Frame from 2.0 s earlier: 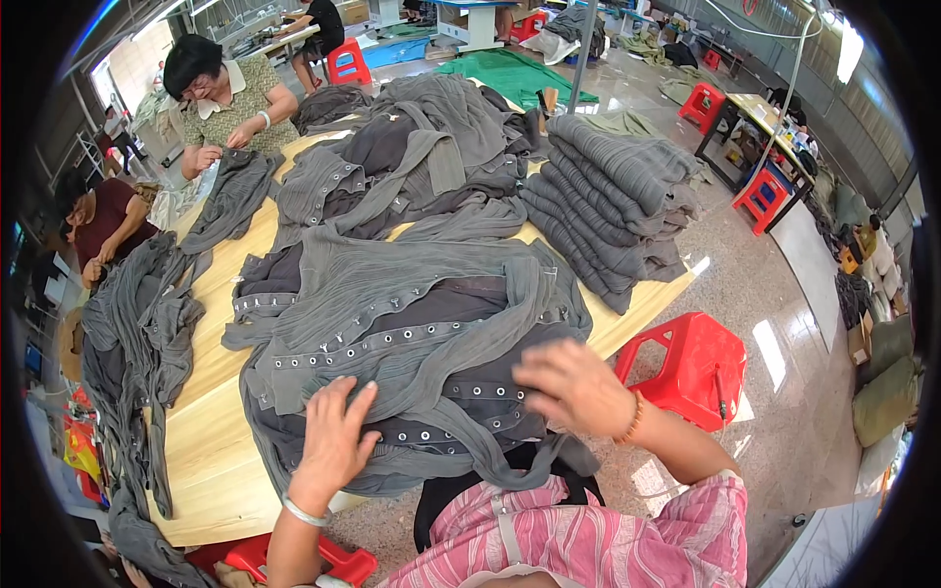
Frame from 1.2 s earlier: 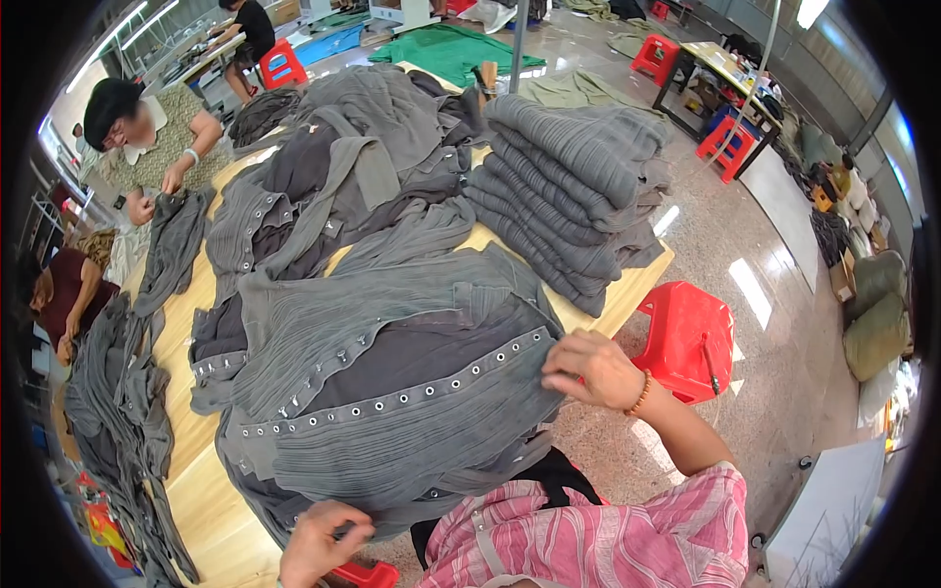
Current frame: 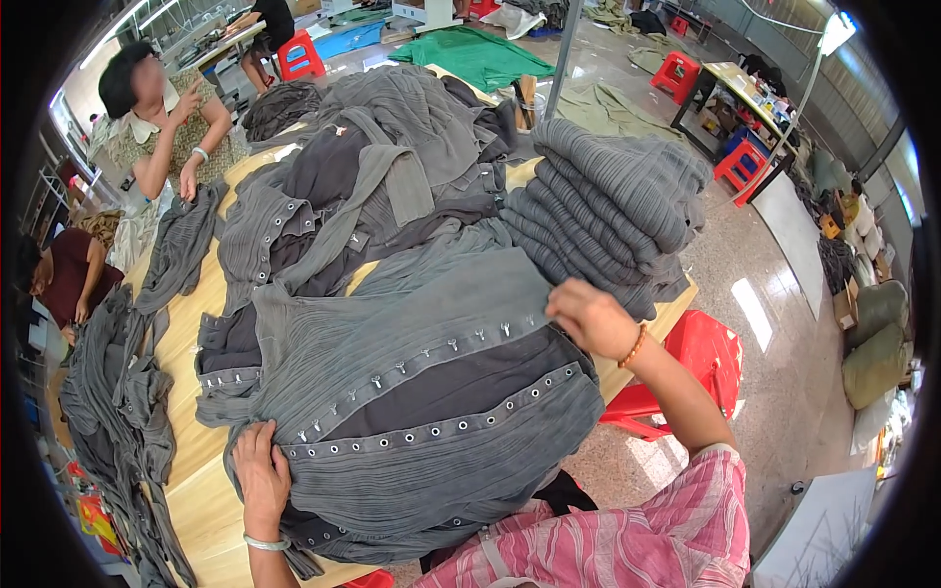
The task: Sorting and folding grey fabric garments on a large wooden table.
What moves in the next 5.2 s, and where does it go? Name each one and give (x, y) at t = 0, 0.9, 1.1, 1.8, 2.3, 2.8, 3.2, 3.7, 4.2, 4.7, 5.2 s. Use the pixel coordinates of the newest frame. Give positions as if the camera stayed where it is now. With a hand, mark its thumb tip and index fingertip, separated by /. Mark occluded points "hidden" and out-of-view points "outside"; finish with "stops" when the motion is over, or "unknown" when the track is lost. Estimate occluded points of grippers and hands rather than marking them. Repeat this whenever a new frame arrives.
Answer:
grey ribbed hook-front top: (419, 404) (421, 400) (407, 403) (359, 415) (376, 413) (378, 408) (406, 391) (405, 388) (396, 391) (412, 383) (390, 388)
left hand: (275, 452)/(269, 427) (310, 472)/(298, 446) (310, 466)/(302, 458) (291, 481)/(286, 479) (288, 481)/(280, 475) (274, 453)/(271, 463) (237, 442)/(244, 443) (245, 451)/(246, 448) (249, 455)/(246, 457) (241, 454)/(240, 452) (240, 458)/(235, 451)
right hand: (561, 316)/(556, 310) (551, 327)/(553, 319) (559, 329)/(560, 323) (468, 341)/(460, 335) (300, 474)/(282, 463) (297, 477)/(289, 473) (265, 456)/(269, 451) (257, 450)/(254, 443) (528, 330)/(532, 306) (546, 337)/(541, 338) (528, 319)/(528, 322)

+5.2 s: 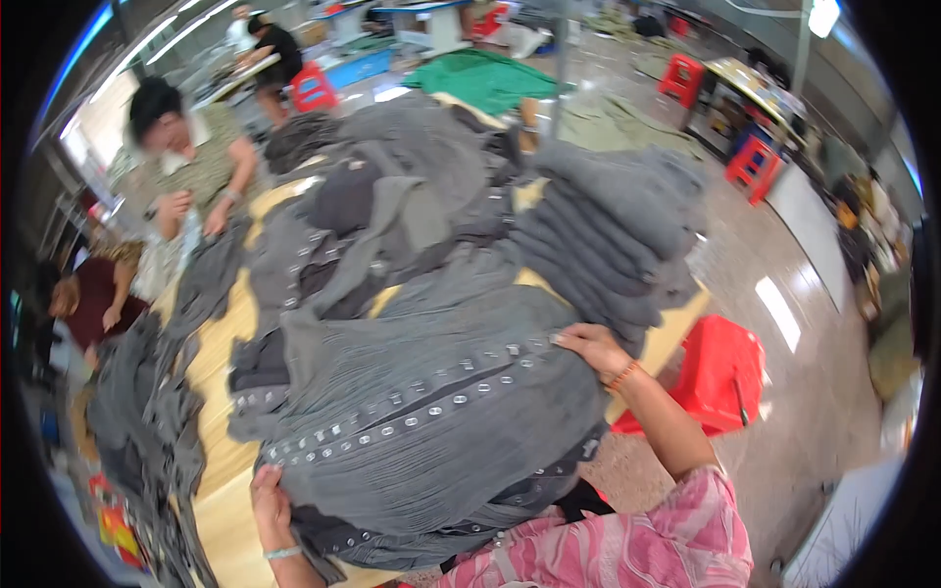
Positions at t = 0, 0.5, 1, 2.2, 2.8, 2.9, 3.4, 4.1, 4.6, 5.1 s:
grey ribbed hook-front top: (423, 404) (416, 409) (398, 421) (403, 418) (406, 415) (407, 416) (409, 417) (403, 418) (410, 418) (402, 422)
left hand: (275, 468)/(271, 461) (306, 452)/(307, 454) (309, 460)/(303, 457) (302, 444)/(304, 445) (301, 448)/(302, 447) (304, 449)/(304, 447) (302, 457)/(302, 457) (313, 450)/(310, 443) (324, 452)/(324, 443) (325, 438)/(319, 427)
right hand: (555, 338)/(555, 340) (583, 313)/(585, 313) (492, 337)/(488, 333) (316, 462)/(315, 453) (303, 451)/(311, 447) (302, 450)/(311, 448) (307, 458)/(319, 454) (324, 452)/(326, 446) (330, 449)/(340, 442) (345, 456)/(350, 448)

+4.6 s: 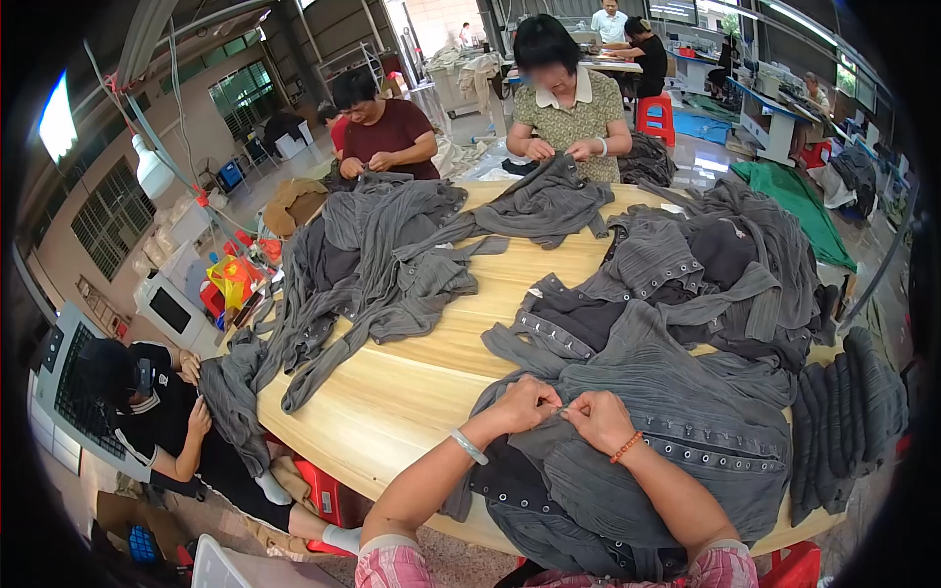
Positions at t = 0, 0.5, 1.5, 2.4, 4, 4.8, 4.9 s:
left hand: (551, 410)/(555, 403) (574, 402)/(577, 390) (589, 409)/(588, 399) (586, 413)/(589, 412) (631, 418)/(629, 409) (648, 422)/(646, 410) (650, 427)/(651, 415)
right hand: (564, 413)/(573, 413) (580, 428)/(586, 424) (601, 440)/(606, 435) (603, 433)/(611, 430) (640, 438)/(650, 437) (659, 454)/(663, 448) (660, 447)/(666, 443)

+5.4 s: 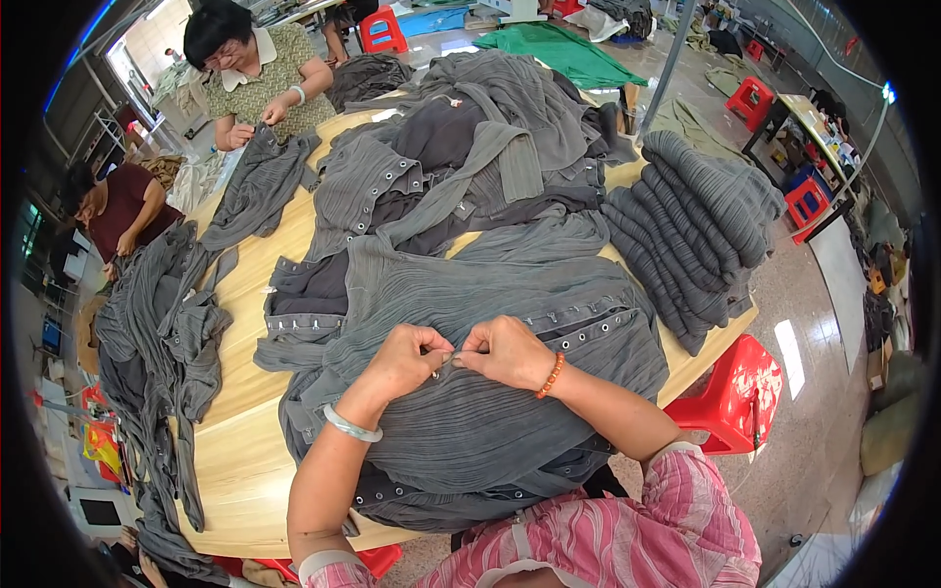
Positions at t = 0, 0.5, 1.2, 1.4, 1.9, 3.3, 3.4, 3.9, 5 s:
grey ribbed hook-front top: (473, 360) (481, 358) (483, 353) (485, 353) (492, 349) (474, 359) (474, 360) (495, 354) (505, 354)
left hand: (446, 357)/(449, 357) (468, 351)/(463, 341) (462, 348)/(460, 347) (486, 336)/(478, 332) (493, 338)/(492, 337) (526, 328)/(523, 326) (526, 330)/(524, 328) (543, 327)/(532, 324) (559, 323)/(548, 311)
right hand: (459, 359)/(470, 355) (493, 371)/(500, 360) (498, 365)/(509, 357) (518, 365)/(521, 354) (503, 349)/(512, 345) (529, 338)/(539, 338) (532, 339)/(543, 339) (560, 348)/(564, 338) (574, 339)/(579, 333)

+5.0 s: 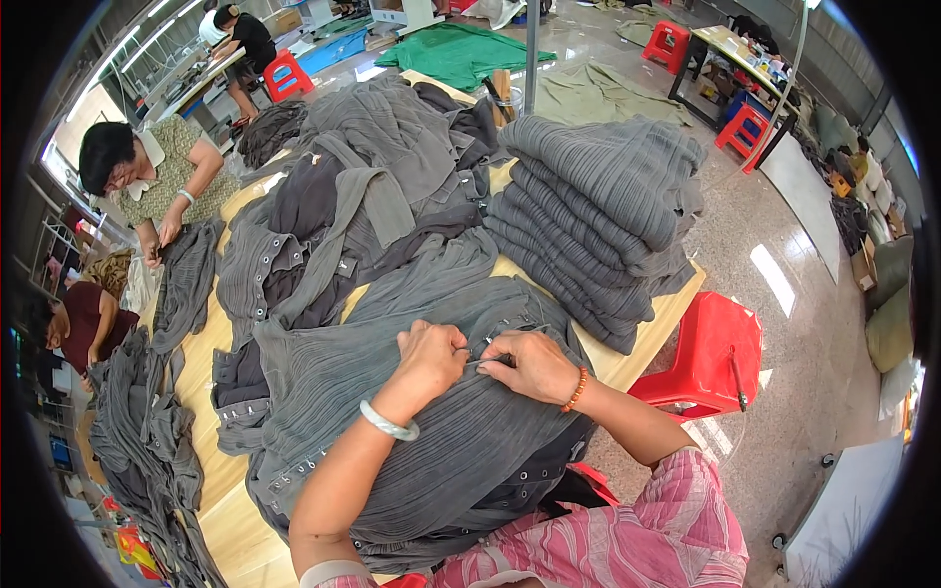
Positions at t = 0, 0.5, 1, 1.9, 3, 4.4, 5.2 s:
grey ribbed hook-front top: (419, 400) (423, 396) (425, 393) (432, 394) (444, 385) (424, 398) (415, 396)
left hand: (469, 355)/(458, 344) (462, 356)/(460, 357) (489, 345)/(480, 342) (480, 345)/(476, 346) (509, 324)/(503, 331) (530, 313)/(527, 311) (305, 327)/(306, 319)
right hand: (483, 371)/(491, 362) (480, 367)/(488, 359) (502, 360)/(509, 351) (506, 354)/(511, 344) (535, 342)/(540, 339) (559, 332)/(565, 333) (494, 243)/(495, 240)

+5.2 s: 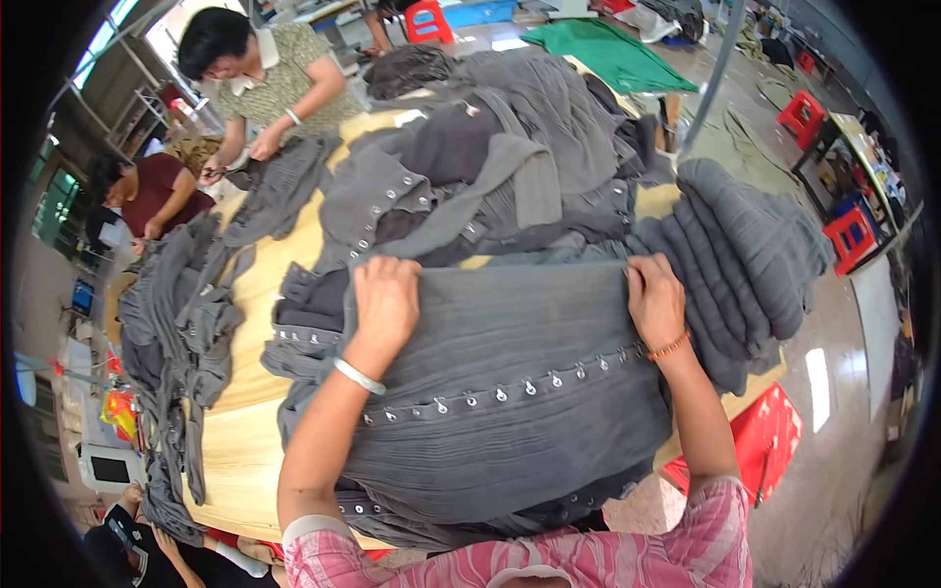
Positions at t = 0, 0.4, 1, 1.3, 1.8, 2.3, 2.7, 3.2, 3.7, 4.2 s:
grey ribbed hook-front top: (500, 387) (472, 397) (462, 397) (462, 397) (462, 397) (462, 397) (465, 399) (460, 431) (491, 448) (511, 401)
left hand: (413, 278)/(416, 270) (447, 352)/(440, 305) (421, 456)/(398, 415) (417, 454)/(398, 412) (422, 456)/(397, 418) (403, 506)/(395, 482) (390, 462)/(391, 459) (439, 514)/(440, 475) (406, 506)/(423, 492) (397, 492)/(411, 477)
right hand: (631, 269)/(632, 266) (611, 310)/(609, 278) (494, 405)/(494, 384) (505, 399)/(500, 381) (511, 427)/(496, 401) (565, 535)/(580, 528) (563, 516)/(583, 499) (599, 583)/(600, 570) outside (563, 513)/(569, 507)

